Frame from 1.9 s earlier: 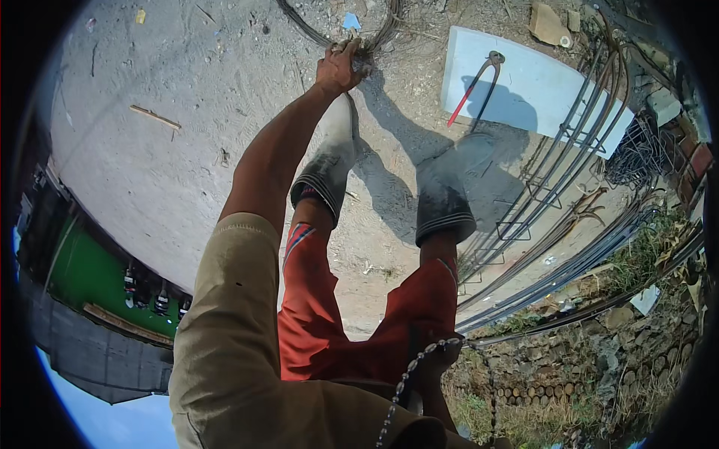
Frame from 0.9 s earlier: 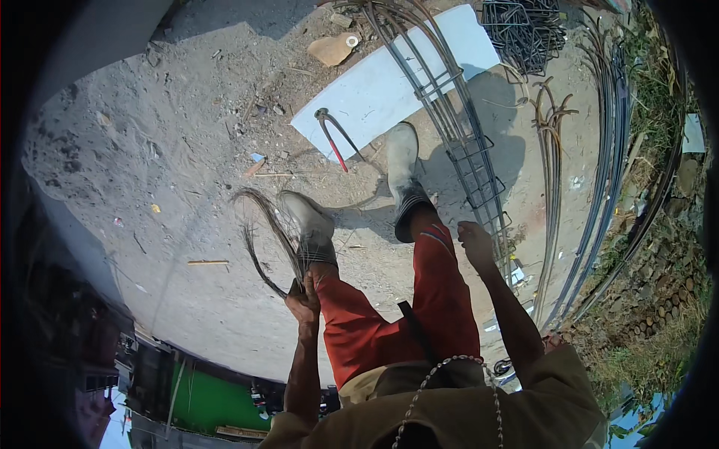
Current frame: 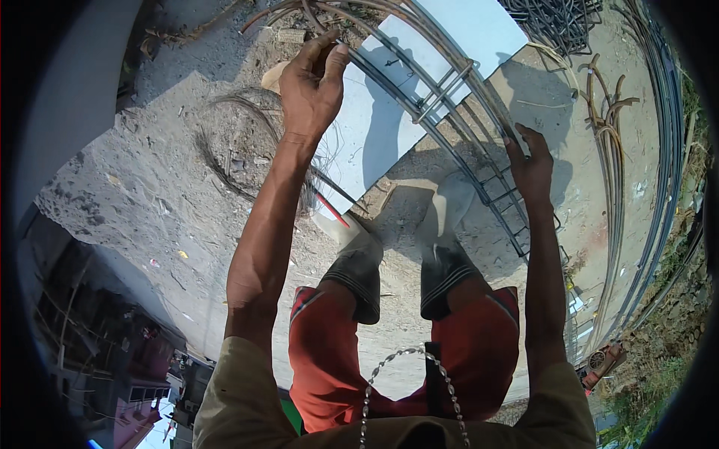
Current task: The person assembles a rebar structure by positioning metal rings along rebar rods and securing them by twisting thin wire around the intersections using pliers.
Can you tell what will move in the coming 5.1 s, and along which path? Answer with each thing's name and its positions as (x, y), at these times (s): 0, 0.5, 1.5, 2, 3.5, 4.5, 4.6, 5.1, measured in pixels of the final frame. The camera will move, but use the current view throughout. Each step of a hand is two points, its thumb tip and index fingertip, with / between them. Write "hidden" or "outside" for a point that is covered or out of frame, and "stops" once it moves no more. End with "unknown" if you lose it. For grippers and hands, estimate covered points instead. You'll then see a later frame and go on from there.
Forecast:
long rebar cage with rectangular rings: (472, 146) (472, 135) (482, 142) (477, 134) (477, 140) (504, 177) (502, 176) (496, 165)
left hand: (347, 49)/(338, 36) (411, 3)/(419, 7) outside/(400, 10) (385, 1)/(391, 8) (386, 3)/(394, 8) outside outside outside
right hand: (512, 139)/(518, 128) (501, 131)/(504, 125) (502, 132)/(503, 129) (497, 114)/(500, 113) (478, 56)/(468, 56) (535, 189)/(536, 187) (522, 203)/(529, 205) (504, 194)/(509, 201)

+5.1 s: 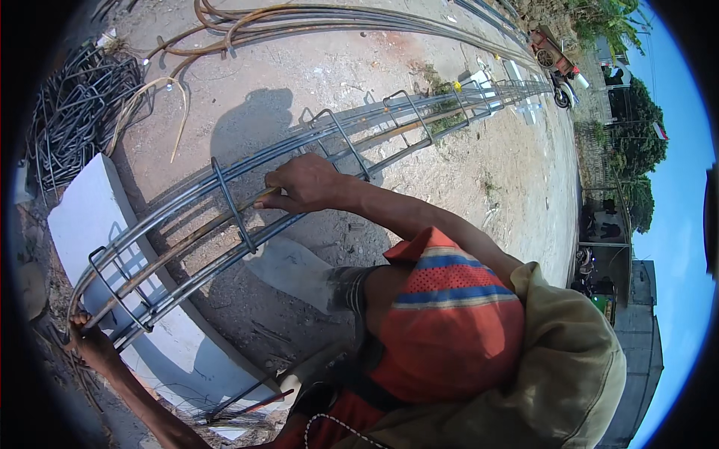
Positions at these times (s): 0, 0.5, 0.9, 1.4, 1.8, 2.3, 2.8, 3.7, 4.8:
long rebar cage with rectangular rings: (242, 202) (240, 205) (188, 239) (182, 238) (191, 227) (173, 261) (170, 260) (177, 265) (189, 264)
left hand: (82, 317)/(83, 315) (72, 313)/(79, 310) (69, 311)/(74, 307) (73, 302)/(79, 292) (69, 292)/(77, 279) (75, 308)/(83, 292) (139, 330)/(123, 333) (141, 342)/(132, 341) (147, 289)/(143, 297)
right hand: (261, 209)/(284, 192) (252, 193)/(285, 175) (265, 190)/(296, 174) (279, 179)/(302, 166) (134, 173)/(130, 163) (91, 267)/(105, 250) (95, 256)/(105, 243) (109, 250)/(118, 241) (115, 279)/(124, 248)

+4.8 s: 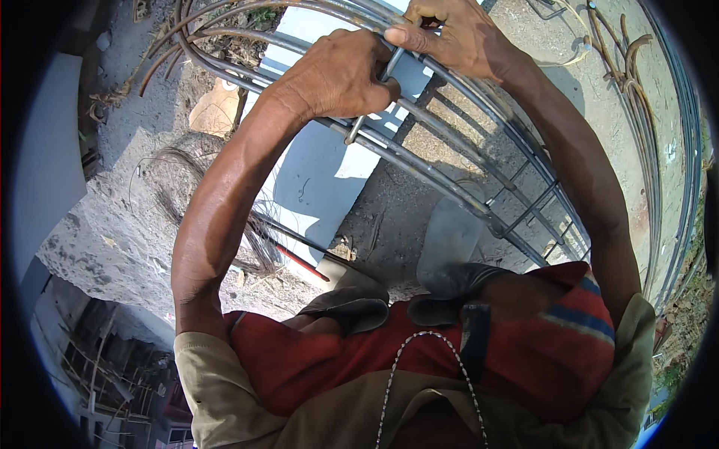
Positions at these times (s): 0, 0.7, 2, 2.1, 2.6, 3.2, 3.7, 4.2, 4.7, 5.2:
long rebar cage with rectangular rings: (461, 146) (451, 157) (460, 142) (461, 144) (511, 178) (507, 178) (508, 175) (516, 184) (466, 137) (474, 133)
left hand: (390, 86)/(366, 78) (375, 98)/(371, 83) (382, 81)/(336, 59) (379, 76)/(332, 66) (347, 38)/(299, 45) (324, 20)/(274, 26) (316, 20)/(281, 19) (356, 27)/(303, 30) (392, 43)/(332, 45) (394, 42)/(358, 34)
right hand: (390, 38)/(418, 33) (389, 35)/(403, 24) (410, 117)/(411, 94) (408, 119)/(410, 96) (437, 151)/(442, 114) (534, 204)/(545, 196) (526, 187)/(534, 222) (536, 185)/(540, 218) (544, 193)/(546, 218) (554, 191)/(553, 222)

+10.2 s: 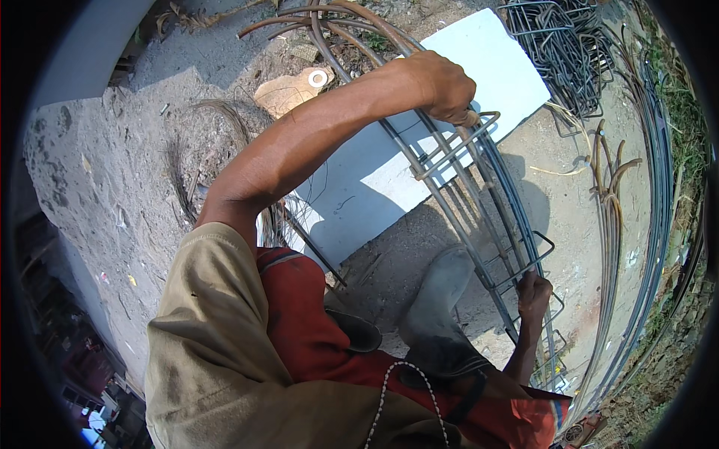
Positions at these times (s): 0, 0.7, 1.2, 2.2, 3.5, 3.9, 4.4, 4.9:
left hand: (473, 121)/(442, 101) (467, 120)/(427, 100) (466, 122)/(426, 103) (432, 144)/(400, 119) (413, 139)/(389, 126) (387, 23)/(374, 8) (379, 7)/outside (388, 19)/(370, 1)
right hand: (533, 267)/(524, 293) (528, 267)/(518, 290) (521, 269)/(517, 286) (505, 282)/(505, 292) (536, 254)/(534, 255) (536, 255)/(539, 257) (536, 255)/(538, 253) (541, 253)/(542, 249)

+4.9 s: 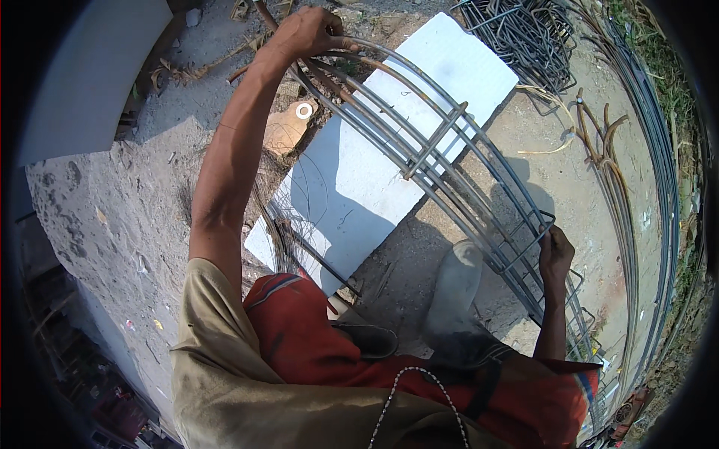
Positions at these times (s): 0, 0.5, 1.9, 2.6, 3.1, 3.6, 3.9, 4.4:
left hand: (351, 46)/(332, 33) (274, 4)/(277, 13) (226, 58)/(233, 58) (254, 27)/(238, 17) (338, 40)/(334, 36) (334, 32)/(328, 26) (327, 29)/(321, 21) (327, 32)/(322, 24)
right hand: (545, 232)/(546, 228) (555, 150)/(557, 152) (350, 42)/(353, 41) (351, 44)/(360, 44) (376, 49)/(381, 46) (570, 196)/(563, 206) (550, 232)/(545, 238) (542, 232)/(538, 230)

